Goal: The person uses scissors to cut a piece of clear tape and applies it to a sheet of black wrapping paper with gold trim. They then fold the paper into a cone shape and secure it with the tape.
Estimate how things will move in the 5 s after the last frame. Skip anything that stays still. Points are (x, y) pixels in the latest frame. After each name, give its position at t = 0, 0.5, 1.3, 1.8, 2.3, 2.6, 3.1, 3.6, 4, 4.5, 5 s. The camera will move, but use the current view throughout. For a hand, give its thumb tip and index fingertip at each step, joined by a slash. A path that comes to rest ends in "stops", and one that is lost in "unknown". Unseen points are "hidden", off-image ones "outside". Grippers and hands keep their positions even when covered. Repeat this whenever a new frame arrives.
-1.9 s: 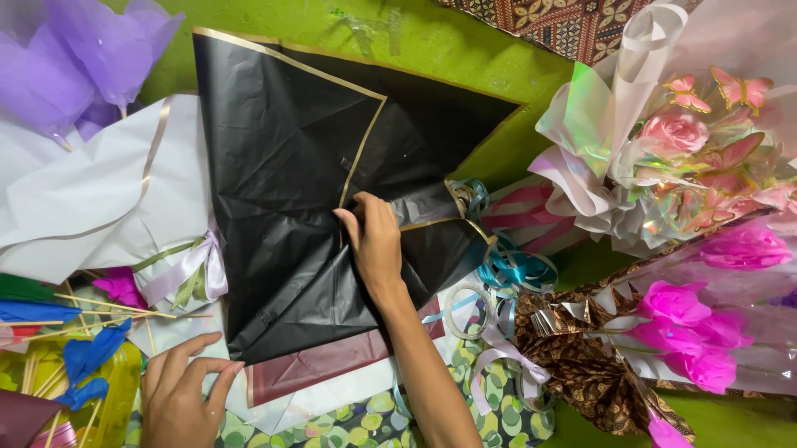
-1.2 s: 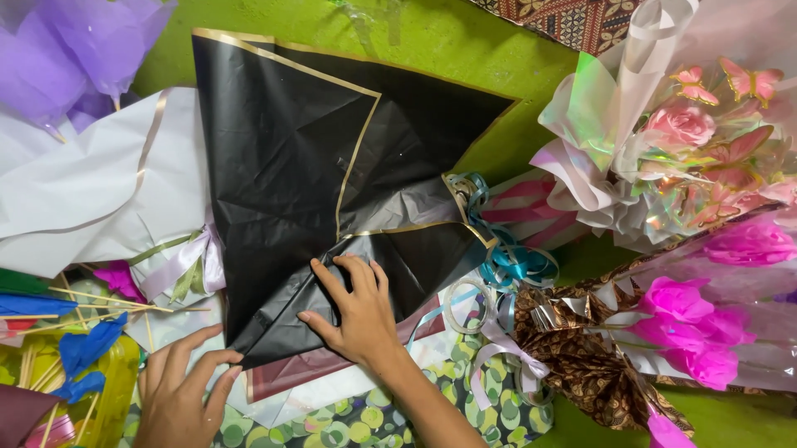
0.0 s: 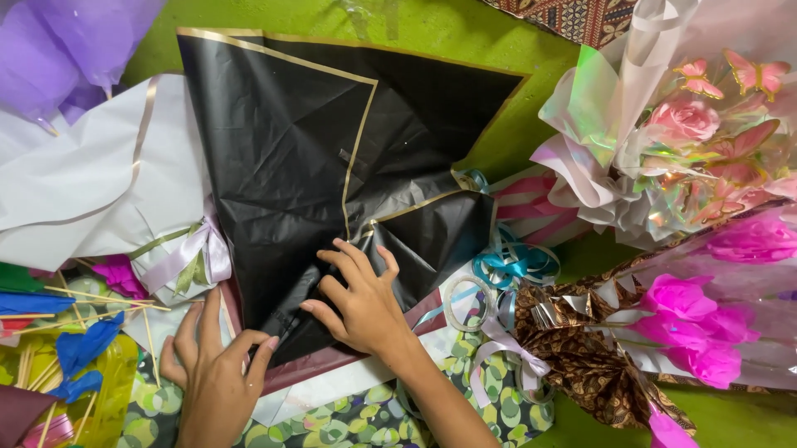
black wrapping paper with gold trim: (339, 184) (335, 183) (362, 194) (360, 192) (338, 185) (329, 183) (322, 179) (324, 180) (327, 183) (333, 189) (337, 189)
left hand: (270, 350)/(270, 354) (278, 373)/(281, 341) (280, 356)/(273, 330) (272, 362)/(274, 330) (260, 366)/(255, 334) (248, 367)/(241, 335) (241, 365)/(236, 333) stops
right hand: (304, 302)/(330, 299) (314, 287)/(323, 256) (347, 280)/(386, 240) (340, 284)/(379, 238) (433, 253)/(428, 242) (491, 242)/(504, 231) (471, 229)/(472, 247) (421, 245)/(428, 227) (276, 327)/(296, 267) (273, 331)/(312, 266) (270, 339)/(319, 265)

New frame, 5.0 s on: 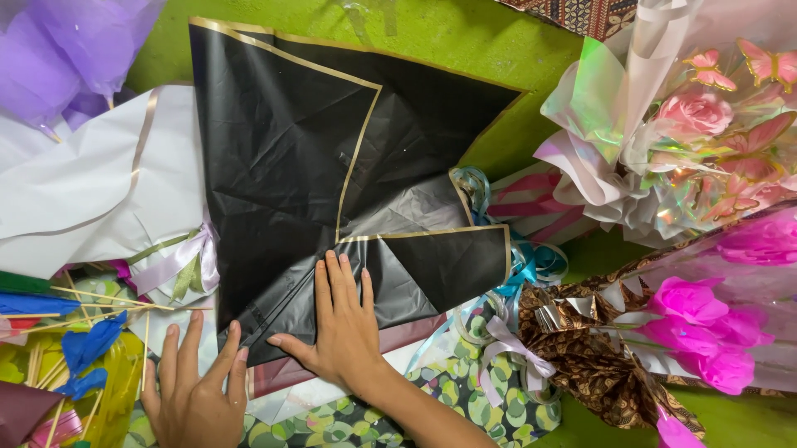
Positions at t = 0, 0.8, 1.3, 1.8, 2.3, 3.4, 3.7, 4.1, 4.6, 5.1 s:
black wrapping paper with gold trim: (339, 187) (340, 192) (338, 191) (335, 192) (337, 192) (327, 197) stops
black-handled scissors: hidden hidden hidden hidden hidden (475, 181) (481, 165) (407, 228) (401, 254) (407, 247)
roll of clear tape: (477, 317) (477, 317) (477, 317) (477, 317) (477, 317) hidden hidden hidden (486, 316) (493, 313)
left hand: (244, 358)/(238, 329) (242, 367)/(240, 331) (289, 337)/(285, 322) (318, 254)/(336, 247) (338, 246)/(355, 255) (381, 214)/(395, 237) (385, 217)/(398, 241) (362, 217)/(410, 249) (386, 219)/(404, 252) (392, 223)/(405, 217)
right hand: (271, 337)/(320, 263) (285, 314)/(332, 249) (285, 318)/(332, 247) (333, 281)/(347, 238) (386, 244)/(408, 207) (459, 196)/(476, 185) (458, 201)/(461, 200) (387, 295)/(383, 300) (454, 323)/(467, 313) (516, 344)/(498, 331)

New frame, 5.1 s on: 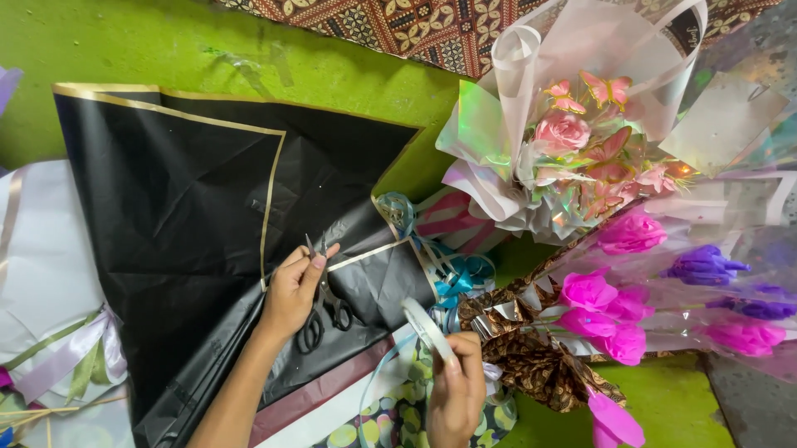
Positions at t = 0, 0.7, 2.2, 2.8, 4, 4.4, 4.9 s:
black wrapping paper with gold trim: (249, 246) (227, 244) (235, 247) stops
black-handled scissors: (321, 294) (313, 264) stops
roll of clear tape: (428, 332) (350, 246) (369, 245) (379, 215) (363, 204) (467, 261) (516, 276)
left hand: (321, 259)/(335, 250) (326, 267)/(294, 227) (355, 264)/(371, 255) (336, 227)/(353, 214) (312, 217)/(312, 224) (249, 209)/(248, 214) (297, 242)/(303, 252)
right hand: (453, 358)/(437, 348) (396, 234)/(398, 251) (368, 253)/(384, 259) (381, 235)/(392, 243) (359, 248)/(370, 245) (498, 267)/(487, 271) (558, 278)/(548, 274)

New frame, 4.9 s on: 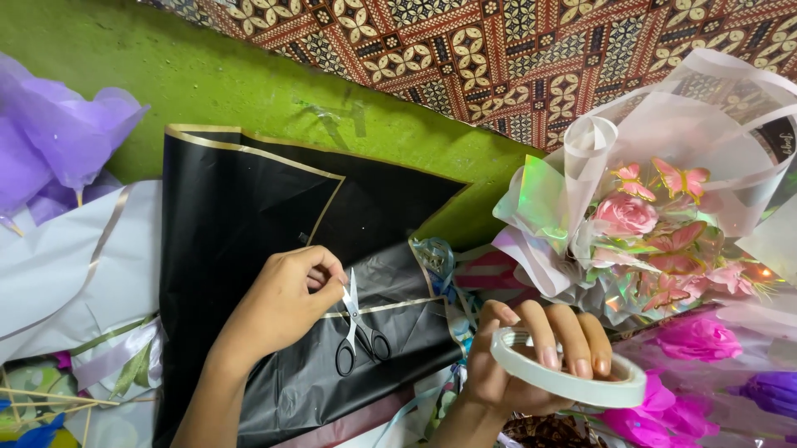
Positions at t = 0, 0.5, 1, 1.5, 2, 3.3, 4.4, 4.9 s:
roll of clear tape: (567, 367) (587, 333) (589, 300) (585, 295) (589, 301) (615, 316) (618, 358) (622, 361)
left hand: (343, 282)/(347, 293) (349, 291)/(354, 292) (432, 355)/(442, 314) (452, 354)/(451, 341) (424, 362)/(431, 342) (416, 339)/(416, 306) (401, 329)/(390, 338) (395, 335)/(349, 327)
right hand: (611, 375)/(600, 368) (622, 346)/(591, 338) (631, 351)/(589, 312) (634, 368)/(587, 301) (644, 391)/(607, 303) (663, 441)/(612, 352) (563, 392)/(599, 395) unknown

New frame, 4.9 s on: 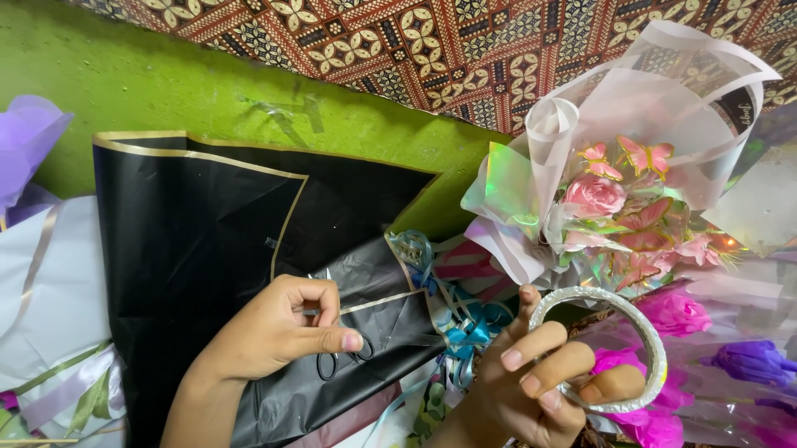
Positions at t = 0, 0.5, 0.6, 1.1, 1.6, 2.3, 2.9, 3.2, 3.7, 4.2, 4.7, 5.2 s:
roll of clear tape: (590, 346) (595, 348) (596, 348) (608, 354) (544, 356) (526, 343) (534, 346) (540, 347) (538, 350) (548, 364) (554, 361) (551, 356)
left hand: (363, 339)/(314, 335) (364, 330)/(297, 299) (364, 342)/(301, 308) (353, 366)/(308, 338) (285, 317)/(273, 320) (281, 299)/(289, 300) (241, 323)/(292, 312) (183, 295)/(306, 299) (341, 323)/(336, 284) (414, 323)/(411, 317) (356, 293)/(360, 282) (326, 304)/(343, 309)

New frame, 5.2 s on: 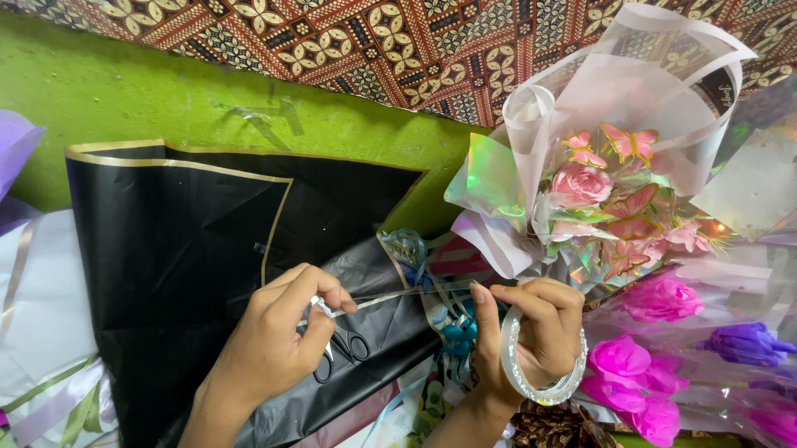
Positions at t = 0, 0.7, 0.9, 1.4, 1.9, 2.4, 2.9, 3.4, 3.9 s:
left hand: (318, 307)/(335, 311) (336, 296)/(316, 294) (332, 289)/(320, 291) (314, 293)/(288, 262) (293, 292)/(287, 257) (280, 275)/(288, 248) (303, 274)/(295, 250) (293, 251)/(292, 262) (267, 254)/(238, 262)
right hand: (480, 278)/(500, 288) (483, 280)/(502, 288) (476, 279)/(497, 287) (476, 277)/(496, 283) (466, 280)/(485, 280) (465, 280)/(483, 283) (470, 280)/(487, 284) (461, 286)/(479, 286) (444, 308)/(454, 302)

